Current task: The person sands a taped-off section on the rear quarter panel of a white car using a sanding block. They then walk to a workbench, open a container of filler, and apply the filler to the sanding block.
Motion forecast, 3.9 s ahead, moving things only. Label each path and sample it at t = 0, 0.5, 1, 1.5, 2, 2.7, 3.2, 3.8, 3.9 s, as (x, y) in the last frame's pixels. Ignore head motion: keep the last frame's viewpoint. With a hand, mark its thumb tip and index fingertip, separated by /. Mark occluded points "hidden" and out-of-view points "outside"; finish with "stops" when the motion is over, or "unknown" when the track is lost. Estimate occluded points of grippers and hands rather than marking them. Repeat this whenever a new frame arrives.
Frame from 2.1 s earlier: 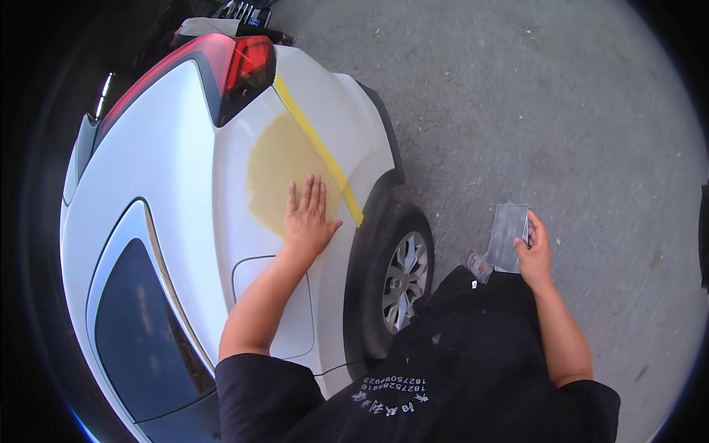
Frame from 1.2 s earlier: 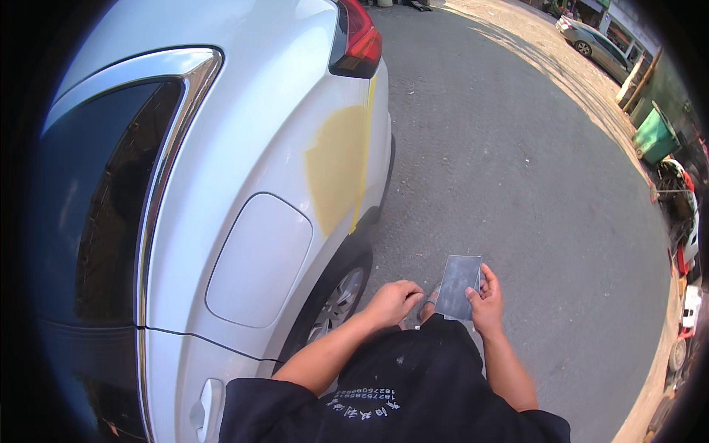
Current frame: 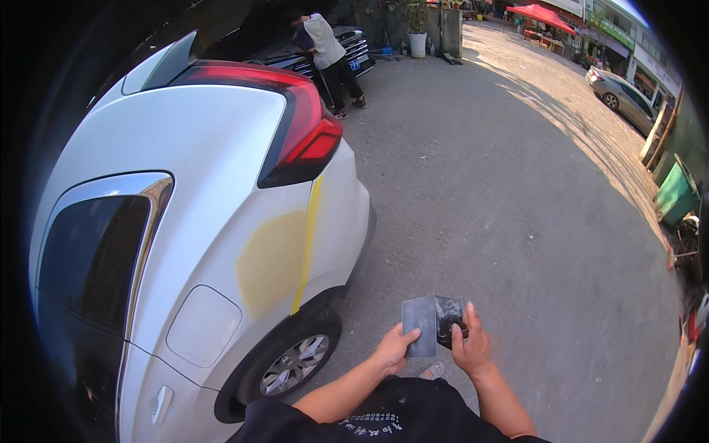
plain metal scraper blade: (419, 327) (422, 257) (439, 204) (468, 154) (439, 134) (419, 115) (417, 90) (360, 94) (356, 93)
smeared metal scraper blade: (450, 320) (482, 265) (480, 235) (507, 143) (476, 131) (444, 96) (433, 78) (381, 76) (378, 76)
left hand: (417, 329)/(422, 323) (424, 262)/(427, 257) (438, 205)/(442, 204) (468, 155)/(466, 155) (434, 121)/(440, 133) (426, 108)/(425, 111) (419, 88)/(421, 91) (364, 89)/(364, 92) (360, 89)/(360, 92)
right hand: (457, 329)/(467, 307) (487, 265)/(501, 242) (483, 232)/(497, 212) (510, 137)/(515, 131) (475, 130)/(473, 119) (444, 94)/(442, 86) (432, 76)/(432, 72) (379, 75)/(375, 70) (377, 75)/(372, 70)

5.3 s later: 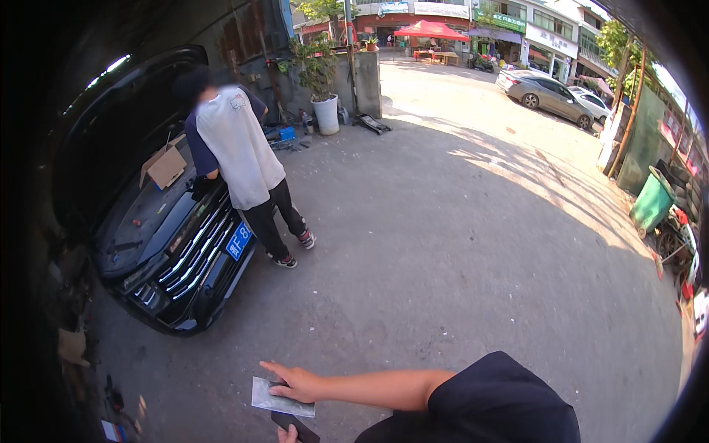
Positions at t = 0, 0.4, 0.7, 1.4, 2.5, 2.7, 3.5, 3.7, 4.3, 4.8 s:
plain metal scraper blade: (296, 427) (259, 426) (275, 432) hidden hidden (297, 439) hidden hidden hidden outside
smeared metal scraper blade: (282, 398) (310, 421) (284, 387) (315, 432) (278, 406) (274, 412) (302, 436) (308, 438) (294, 417) (297, 424)
left hand: (292, 425)/(289, 415) (254, 431)/(251, 424) (253, 431)/(264, 431) (282, 424)/(286, 428) (290, 425)/(295, 429) (300, 427)/(304, 430) (256, 430)/(264, 431) (270, 427)/(277, 430) (272, 432)/(277, 437) (284, 433)/(288, 436)
right hand: (275, 389)/(264, 361) (300, 410)/(290, 383) (279, 384)/(274, 353) (308, 429)/(281, 412) (272, 397)/(258, 373) (270, 405)/(253, 383) (298, 432)/(272, 414) (301, 435)/(275, 419) (289, 412)/(272, 388) (294, 426)/(284, 412)

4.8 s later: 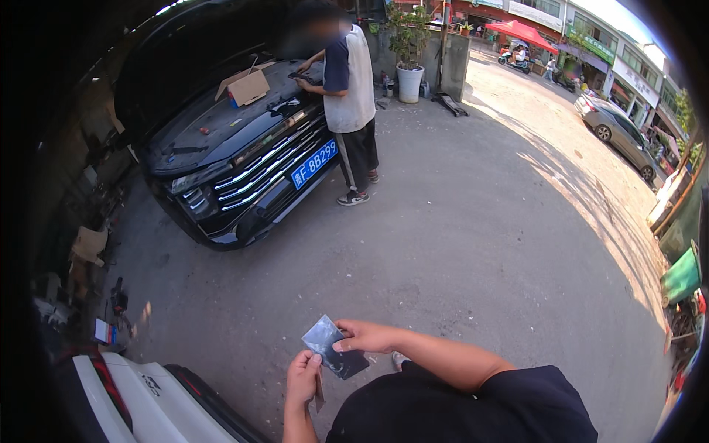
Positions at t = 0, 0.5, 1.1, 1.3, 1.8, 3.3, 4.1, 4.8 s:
plain metal scraper blade: (319, 388) (301, 369) (306, 356) (302, 354) (297, 353) (300, 356) (291, 380) (256, 336)
smeared metal scraper blade: (336, 347) (350, 330) (350, 338) (348, 339) (338, 344) (319, 299) (311, 362) (256, 276)
left hand: (316, 354)/(319, 359) (288, 354)/(300, 354) (305, 355)/(294, 349) (302, 354)/(291, 347) (298, 354)/(288, 349) (293, 357)/(293, 357) (286, 351)/(290, 353) (245, 312)/(253, 319)
right hand: (334, 347)/(325, 332) (345, 345)/(334, 322) (340, 352)/(331, 321) (338, 355)/(326, 324) (331, 357)/(316, 322) (324, 309)/(327, 267) (310, 357)/(292, 334) (258, 270)/(254, 255)

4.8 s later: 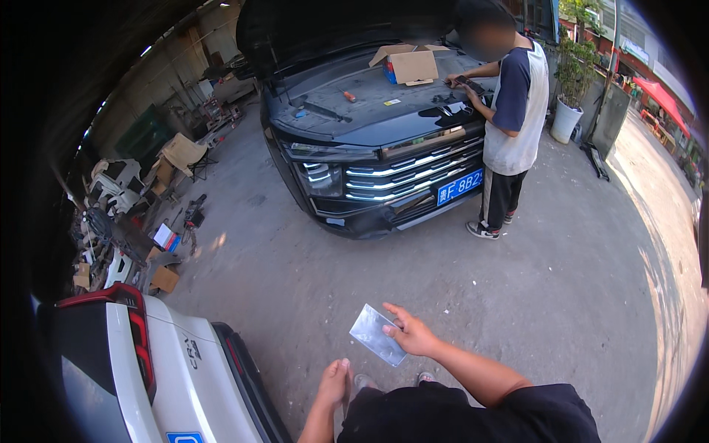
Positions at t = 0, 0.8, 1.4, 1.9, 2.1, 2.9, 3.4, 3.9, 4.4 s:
plain metal scraper blade: (347, 390) (254, 294) (234, 234) (210, 241) (189, 236) (153, 253) (144, 273) (130, 284) (113, 287)
smeared metal scraper blade: (379, 334) (239, 277) (215, 230) (197, 238) (182, 235) (142, 257) (140, 270) (128, 280) (112, 284)
left hand: (345, 360)/(351, 369) (237, 282)/(246, 285) (216, 233)/(221, 240) (198, 239)/(201, 246) (183, 237)/(185, 243) (143, 257)/(147, 260) (140, 273)/(142, 273) (126, 282)/(128, 282) (111, 287)/(112, 286)
right hand: (385, 330)/(386, 306) (265, 297)/(261, 273) (240, 234)/(238, 217) (209, 219)/(204, 214) (185, 229)/(182, 224) (160, 236)/(158, 236) (142, 251)/(140, 253) (131, 264)/(129, 266) (113, 278)/(110, 279)

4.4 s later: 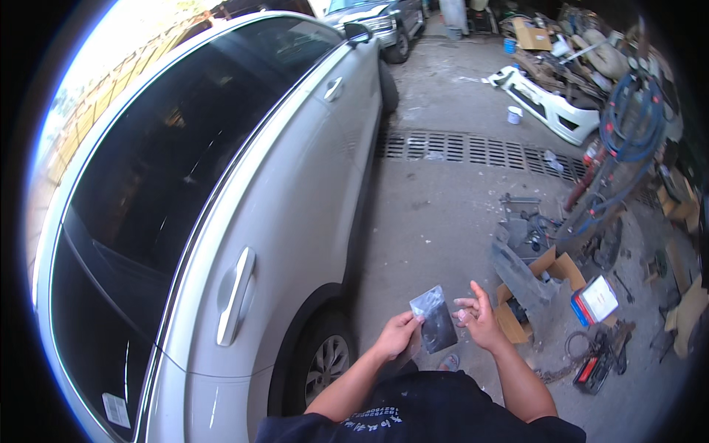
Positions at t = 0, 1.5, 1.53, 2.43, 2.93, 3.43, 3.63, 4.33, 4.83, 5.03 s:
plain metal scraper blade: (408, 343) (449, 134) (450, 132) (458, 86) (469, 57) (459, 47) (455, 42) (459, 36) (451, 36) (447, 32)
smeared metal scraper blade: (433, 319) (473, 126) (473, 126) (501, 112) (502, 79) (474, 59) (469, 56) (467, 43) (461, 32) (455, 34)
left hand: (421, 317)/(426, 321) (456, 125)/(456, 130) (457, 123)/(458, 128) (457, 79)/(464, 87) (462, 50)/(465, 54) (458, 43)/(453, 44) (455, 39)/(448, 38) (457, 34)/(455, 35) (450, 34)/(450, 35) (445, 30)/(445, 31)
right hand: (462, 315)/(471, 285) (474, 123)/(471, 116) (475, 121)/(473, 114) (506, 111)/(511, 108) (506, 78)/(506, 74) (476, 58)/(475, 56) (469, 54)/(468, 54) (467, 42)/(467, 42) (462, 31)/(462, 29) (457, 33)/(457, 31)

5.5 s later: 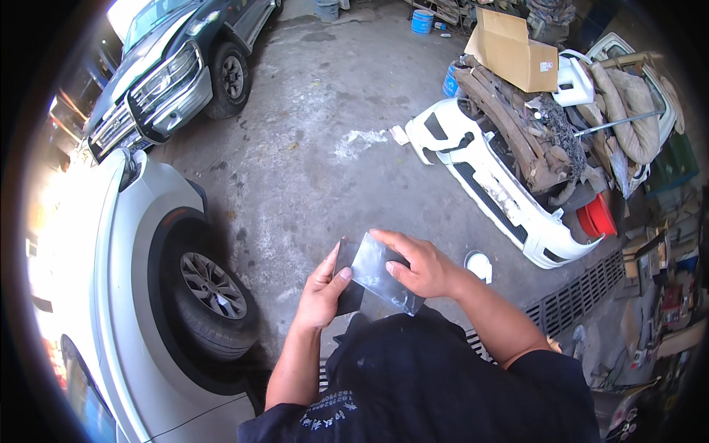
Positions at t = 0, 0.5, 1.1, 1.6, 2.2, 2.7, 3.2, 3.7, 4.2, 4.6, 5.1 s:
plain metal scraper blade: (348, 279) (372, 267) (376, 266) (378, 277) (359, 271) (345, 266) (371, 287) (376, 293) (350, 257) (349, 261) (374, 286)
smeared metal scraper blade: (388, 274) (412, 278) (417, 278) (421, 274) (357, 269) (422, 256) (418, 267) (423, 246) (409, 283) (420, 244) (418, 264)
left hand: (349, 271)/(344, 240) (378, 266)/(375, 239) (378, 266)/(374, 241) (381, 279)/(382, 252) (347, 261)/(336, 244) (327, 246)/(331, 249) (379, 237)/(379, 238) (385, 250)/(385, 258) (332, 244)/(329, 238) (325, 237)/(329, 238) (387, 248)/(385, 247)
right hand: (393, 264)/(376, 231) (417, 268)/(405, 228) (421, 265)/(411, 227) (424, 263)/(413, 227) (417, 271)/(393, 253) (431, 250)/(432, 212) (422, 260)/(414, 223) (431, 238)/(430, 205) (409, 266)/(400, 243) (426, 230)/(422, 205) (416, 256)/(408, 229)

